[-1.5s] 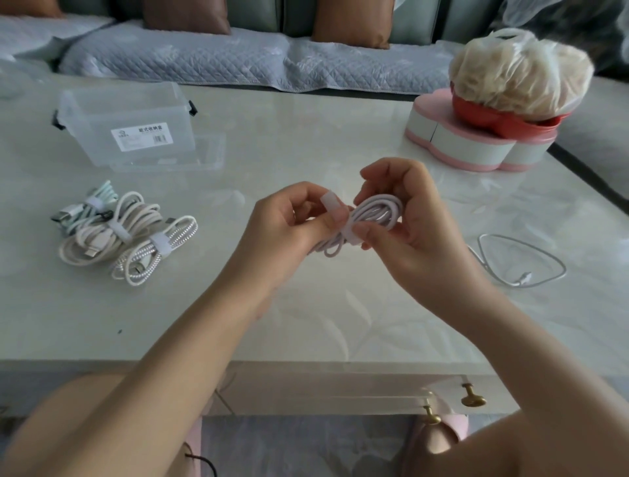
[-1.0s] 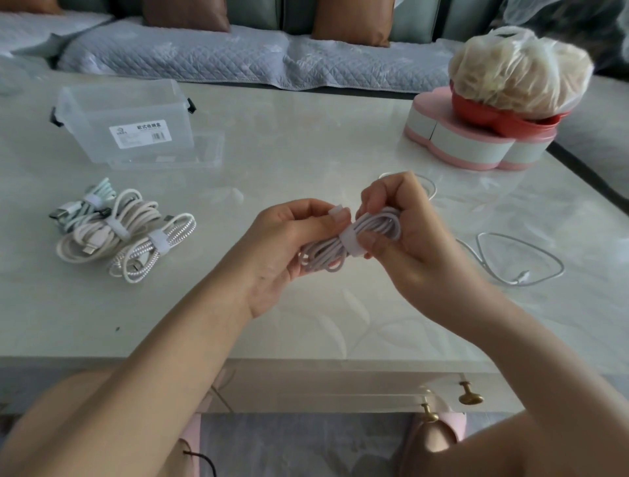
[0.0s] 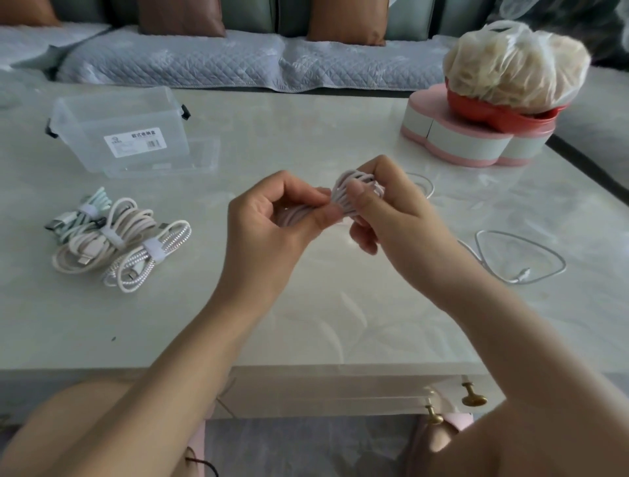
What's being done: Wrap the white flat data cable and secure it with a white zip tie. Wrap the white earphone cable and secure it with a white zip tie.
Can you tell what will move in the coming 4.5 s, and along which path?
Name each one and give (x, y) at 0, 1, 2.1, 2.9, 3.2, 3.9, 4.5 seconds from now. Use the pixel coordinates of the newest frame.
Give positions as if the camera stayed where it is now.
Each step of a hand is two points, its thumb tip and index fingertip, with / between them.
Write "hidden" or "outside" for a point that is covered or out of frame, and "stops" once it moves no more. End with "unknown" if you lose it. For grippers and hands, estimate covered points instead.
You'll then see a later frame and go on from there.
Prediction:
pale lilac-white coiled cable with strap: (339, 200) (242, 253) hidden (163, 255) stops
white data cable: (482, 258) (482, 258) (482, 258) (460, 256) (463, 238) (384, 226) (357, 260)
left hand: (347, 209)/(324, 206) (258, 247)/(248, 235) (229, 244)/(188, 210) (397, 267)/(390, 258) (417, 238)/(416, 241) (315, 166)/(356, 186) (360, 184)/(397, 172)
right hand: (345, 179)/(351, 195) (261, 220)/(270, 201) (333, 232)/(321, 222) (464, 232)/(474, 238) (412, 232)/(415, 239) (384, 202)/(371, 210) (335, 245)/(343, 251)

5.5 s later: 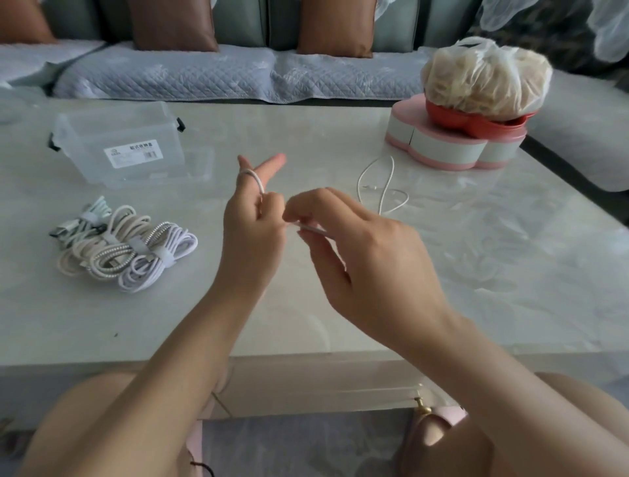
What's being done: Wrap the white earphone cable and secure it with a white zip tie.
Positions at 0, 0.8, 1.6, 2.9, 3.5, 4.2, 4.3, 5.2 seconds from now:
white data cable: (310, 228) (324, 240) (332, 229) (335, 240) (345, 225) (303, 228) (313, 253) (267, 212)
left hand: (271, 194)/(283, 153) (313, 197)/(332, 219) (334, 205)/(370, 264) (351, 197)/(391, 261) (378, 242)/(386, 279) (314, 166)/(377, 166) (315, 167)/(361, 161) (233, 157)/(251, 126)
right hand: (310, 226)/(287, 216) (334, 228)/(307, 221) (346, 202)/(342, 210) (355, 189)/(344, 206) (354, 191)/(346, 210) (333, 209)/(313, 215) (324, 225)/(309, 229) (311, 251)/(309, 261)

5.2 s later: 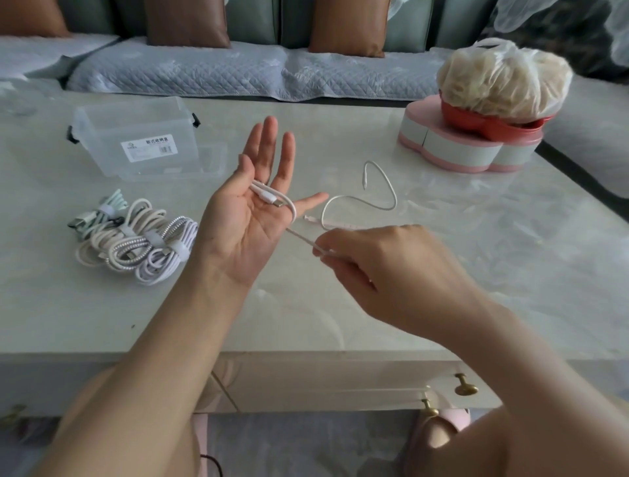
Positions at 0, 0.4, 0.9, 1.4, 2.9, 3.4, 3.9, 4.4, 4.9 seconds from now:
white data cable: (287, 209) (293, 211) (344, 244) (354, 247) (323, 207) (303, 205) (283, 202) (333, 241) (350, 261)
left hand: (253, 154)/(272, 123) (272, 155)/(297, 128) (364, 205)/(390, 215) (366, 196)/(408, 233) (302, 155)/(348, 149) (293, 157)/(319, 128) (278, 156)/(291, 122) (355, 194)/(376, 180) (371, 218)/(429, 236)
right hand: (331, 249)/(327, 259) (351, 227)/(339, 229) (369, 222)/(358, 214) (371, 194)/(378, 181) (362, 232)/(339, 217) (350, 262)/(328, 251) (362, 213)/(360, 229) (383, 187)/(385, 196) (381, 168)/(389, 175)

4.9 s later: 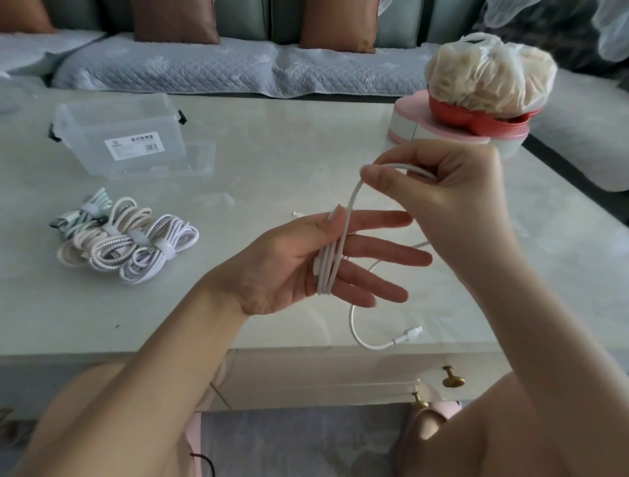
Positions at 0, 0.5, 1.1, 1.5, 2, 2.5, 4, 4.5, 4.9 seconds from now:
white data cable: (332, 256) (338, 229) (332, 239) (306, 222) (299, 213) (313, 215) (351, 263) (336, 212) (281, 214)
left hand: (352, 212)/(410, 229) (356, 220)/(404, 244) (323, 169)/(385, 168) (304, 163)/(338, 146) (291, 172)/(318, 146) (316, 170)/(352, 141) (374, 230)/(417, 256) (338, 205)/(397, 241) (268, 154)/(317, 146)
right hand: (362, 162)/(369, 169) (353, 178)/(366, 184) (352, 191)/(352, 228) (339, 226)/(339, 242) (317, 251)/(332, 253) (317, 263)/(325, 273) (391, 201)/(372, 198) (361, 224)/(342, 217) (307, 220)/(281, 210)

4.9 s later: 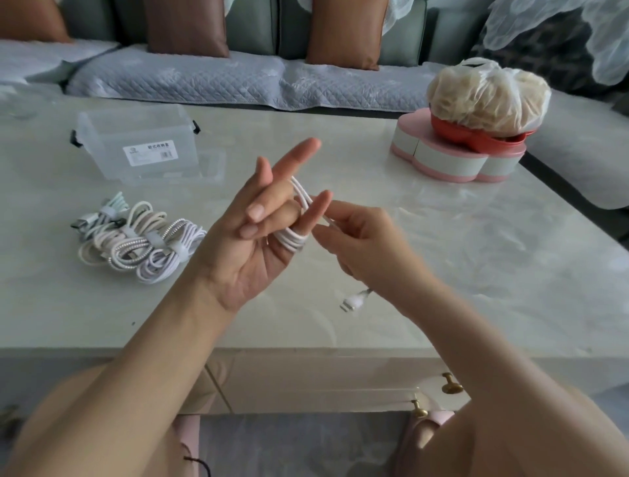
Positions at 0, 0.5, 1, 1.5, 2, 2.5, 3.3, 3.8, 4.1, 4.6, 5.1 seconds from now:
white data cable: (295, 221) (256, 211) (281, 219) (308, 255) (315, 254) (327, 255) (309, 211) (318, 212) (320, 233) (305, 222) (317, 244)
left hand: (286, 166)/(330, 160) (247, 158)/(280, 137) (279, 169)/(318, 165) (322, 201)/(364, 223) (318, 202)/(385, 242) (318, 197)/(303, 268) (283, 153)/(322, 213) (367, 213)/(325, 178) (362, 292)/(311, 185) (330, 262)/(316, 226) (322, 260)/(309, 260)
right hand: (318, 227)/(295, 217) (293, 254)/(297, 226) (289, 232)/(289, 262) (319, 210)/(321, 228) (320, 219)/(336, 221) (346, 212)/(310, 231) (322, 161)/(311, 185) (332, 173)/(316, 191) (330, 192)/(315, 209) (315, 204)/(296, 222) (326, 215)/(313, 229)

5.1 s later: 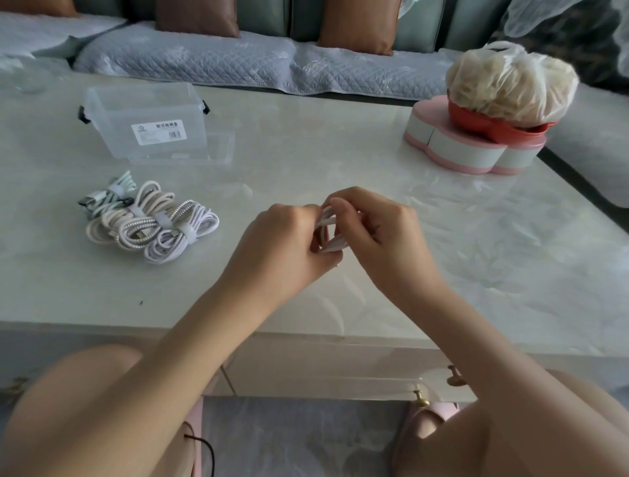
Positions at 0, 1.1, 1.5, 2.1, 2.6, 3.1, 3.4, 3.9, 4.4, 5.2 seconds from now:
white data cable: (329, 229) (353, 227) (359, 214) (349, 210) (344, 206) (345, 208) (342, 207) (339, 206) (341, 203) (335, 239)
left hand: (334, 246)/(320, 246) (346, 250)/(355, 204) (333, 222)/(335, 226) (314, 201)/(342, 215) (316, 217)/(333, 217) (318, 226)/(336, 219) (325, 225)/(329, 217) (318, 225)/(333, 208) (327, 220)/(340, 213) (351, 270)/(332, 236)
right hand: (340, 199)/(326, 214) (359, 202)/(375, 211) (377, 182)/(394, 190) (379, 181)/(391, 192) (376, 181)/(388, 189) (374, 182)/(386, 191) (365, 179)/(381, 189) (374, 183)/(384, 194) (374, 190)/(380, 194) (334, 215)/(342, 219)

